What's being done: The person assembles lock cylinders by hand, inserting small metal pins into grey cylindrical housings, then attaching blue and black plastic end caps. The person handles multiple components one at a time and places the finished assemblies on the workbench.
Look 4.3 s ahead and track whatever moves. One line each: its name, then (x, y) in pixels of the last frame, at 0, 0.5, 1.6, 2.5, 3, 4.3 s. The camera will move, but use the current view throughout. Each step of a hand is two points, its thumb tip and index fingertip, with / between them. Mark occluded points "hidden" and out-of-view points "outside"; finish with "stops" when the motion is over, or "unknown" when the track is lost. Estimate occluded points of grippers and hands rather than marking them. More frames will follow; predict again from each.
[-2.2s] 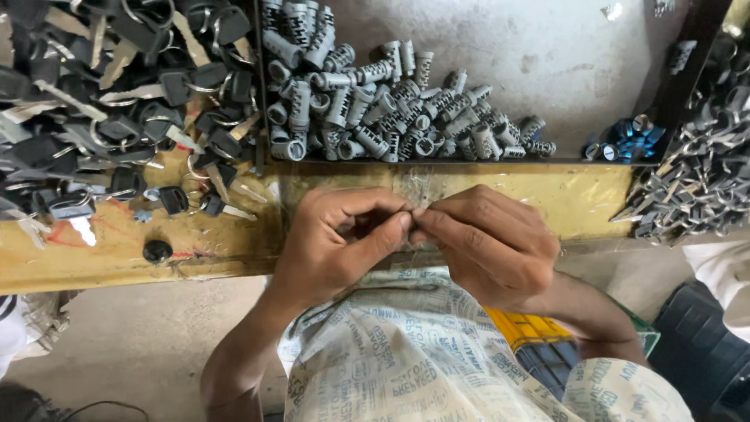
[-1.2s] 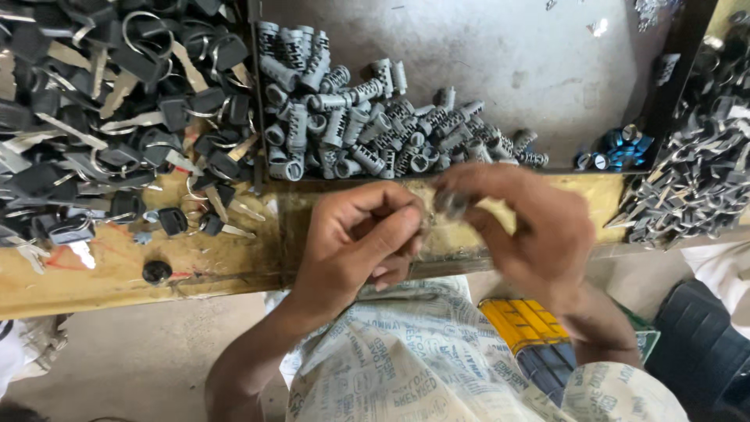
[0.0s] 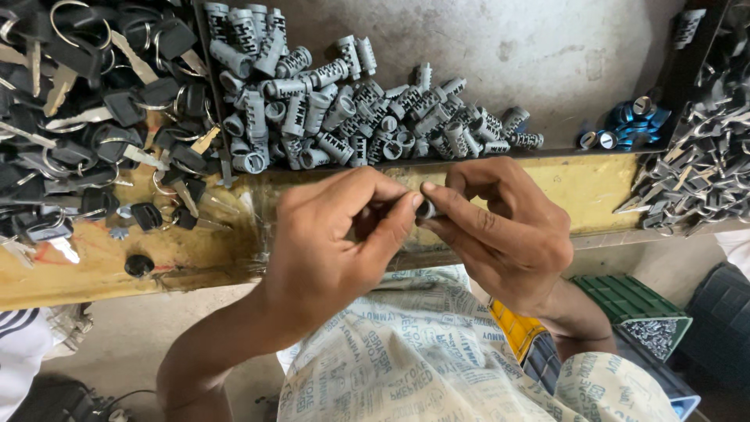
blue end cap: hidden hidden hidden (558, 77) (444, 265) (427, 219)
left hand: (405, 210)/(395, 212) (435, 226)/(429, 212) (412, 211)/(406, 206) (423, 202)/(419, 197) (451, 265)/(436, 247) (432, 217)/(434, 213)
right hand: (431, 220)/(432, 187) (430, 230)/(443, 206) (606, 73)/(602, 61) (563, 92)/(565, 89) (448, 276)/(458, 254) (719, 186)/(695, 191)

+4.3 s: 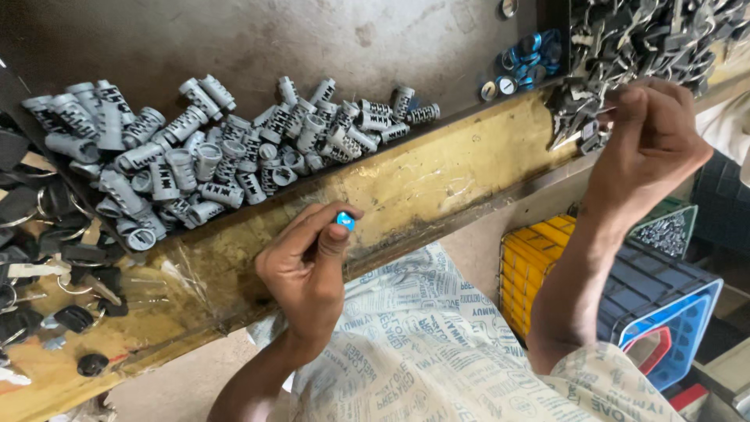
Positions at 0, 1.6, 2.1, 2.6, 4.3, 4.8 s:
grey lock cylinder: hidden hidden (352, 216) (336, 199) (330, 199) (330, 199)
blue end cap: (345, 220) (330, 250) (361, 213) (347, 194) stops
black-headed keys on a ring: hidden (351, 226) (369, 200) (365, 181) stops
left hand: (345, 218)/(354, 211) (326, 249)/(329, 230) (351, 220)/(357, 203) (339, 206)/(331, 191) (306, 207)/(310, 208) (303, 205)/(312, 203)
right hand: (631, 86)/(612, 97) (359, 247)/(377, 241) (380, 175)/(400, 179) outside outside (368, 15)/(375, 50)

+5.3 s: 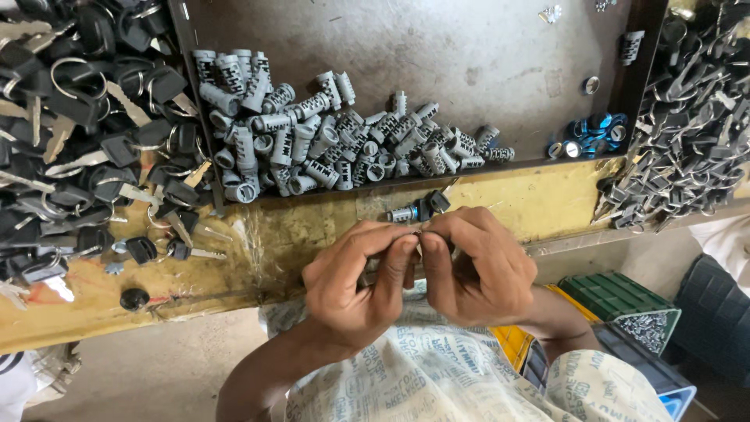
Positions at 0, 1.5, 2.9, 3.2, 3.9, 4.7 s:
left hand: (407, 238)/(406, 231) (387, 248)/(384, 235) (348, 236)/(352, 235) (342, 235)/(348, 233) (392, 254)/(405, 250) (392, 249)/(399, 243)
right hand: (433, 222)/(439, 219) (407, 240)/(413, 230) (347, 9)/outside (342, 7)/(319, 3) (410, 247)/(432, 250) (436, 250)/(416, 237)

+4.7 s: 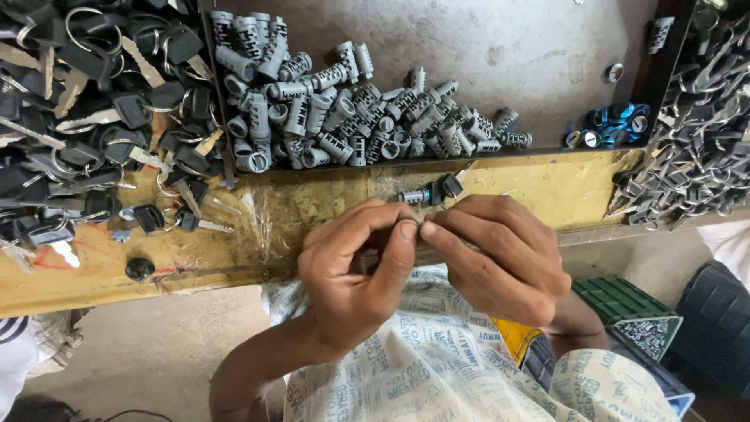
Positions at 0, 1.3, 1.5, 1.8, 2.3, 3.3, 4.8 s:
grey lock cylinder: (348, 61) (381, 43) (386, 40) (397, 24) (436, 212) (425, 203) (403, 234)
blue end cap: (614, 73) (614, 73) (614, 73) (614, 73) (614, 73) (614, 73) (562, 74)
grey lock cylinder: (364, 60) (407, 52) (413, 50) (398, 66) stops
left hand: (405, 225)/(412, 220) (370, 205)/(372, 209) (373, 201)/(375, 207) (368, 204)/(374, 206) (412, 216)/(422, 227) (414, 202)/(405, 208) (402, 222)/(401, 215)
right hand: (449, 230)/(431, 214) (327, 53)/(326, 27) (360, 60)/(356, 28) (408, 28)/outside (451, 212)/(441, 191) (432, 214)/(435, 184) (563, 88)/(583, 70)

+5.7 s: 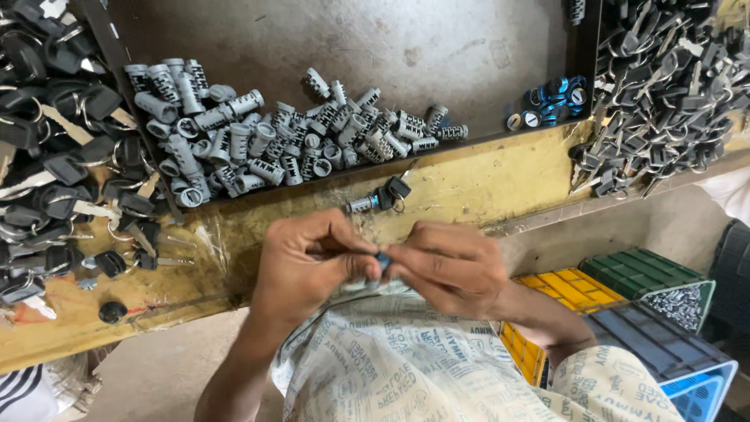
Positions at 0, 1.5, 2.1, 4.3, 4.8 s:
grey lock cylinder: (360, 205) (388, 161) (411, 183) hidden hidden
blue end cap: (374, 200) (392, 169) (408, 194) hidden hidden
black-headed keys on a ring: (394, 192) (402, 209) (394, 218) hidden hidden
grey lock cylinder: (382, 270) (338, 241) (337, 238) hidden hidden
blue end cap: (383, 259) (341, 245) (338, 241) hidden hidden
left hand: (380, 258)/(374, 247) (342, 254)/(359, 233) (336, 242)/(355, 235) (339, 208)/(352, 232) (344, 208)/(360, 230)
right hand: (392, 262)/(390, 239) (424, 222)/(412, 193) (399, 224)/(402, 233) unknown

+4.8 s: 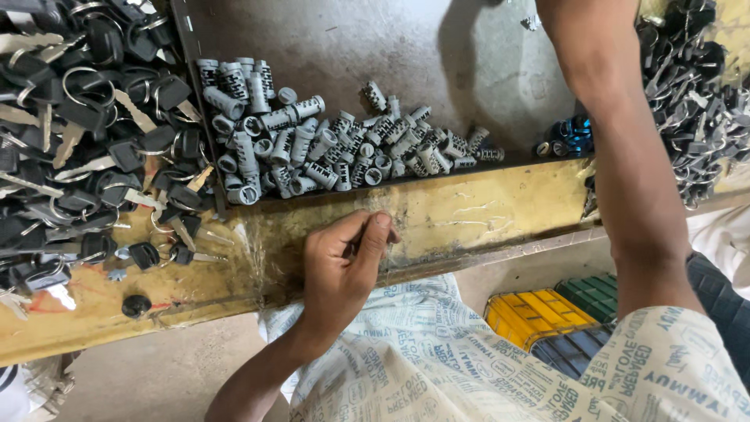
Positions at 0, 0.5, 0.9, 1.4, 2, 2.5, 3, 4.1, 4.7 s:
left hand: (384, 219)/(393, 240) (387, 228)/(400, 217) (372, 222)/(383, 219) (374, 221)/(377, 220) (374, 214)/(382, 214) (393, 220)/(397, 225) (394, 221)/(393, 225) (406, 221)/(412, 227) (380, 219)/(385, 219)

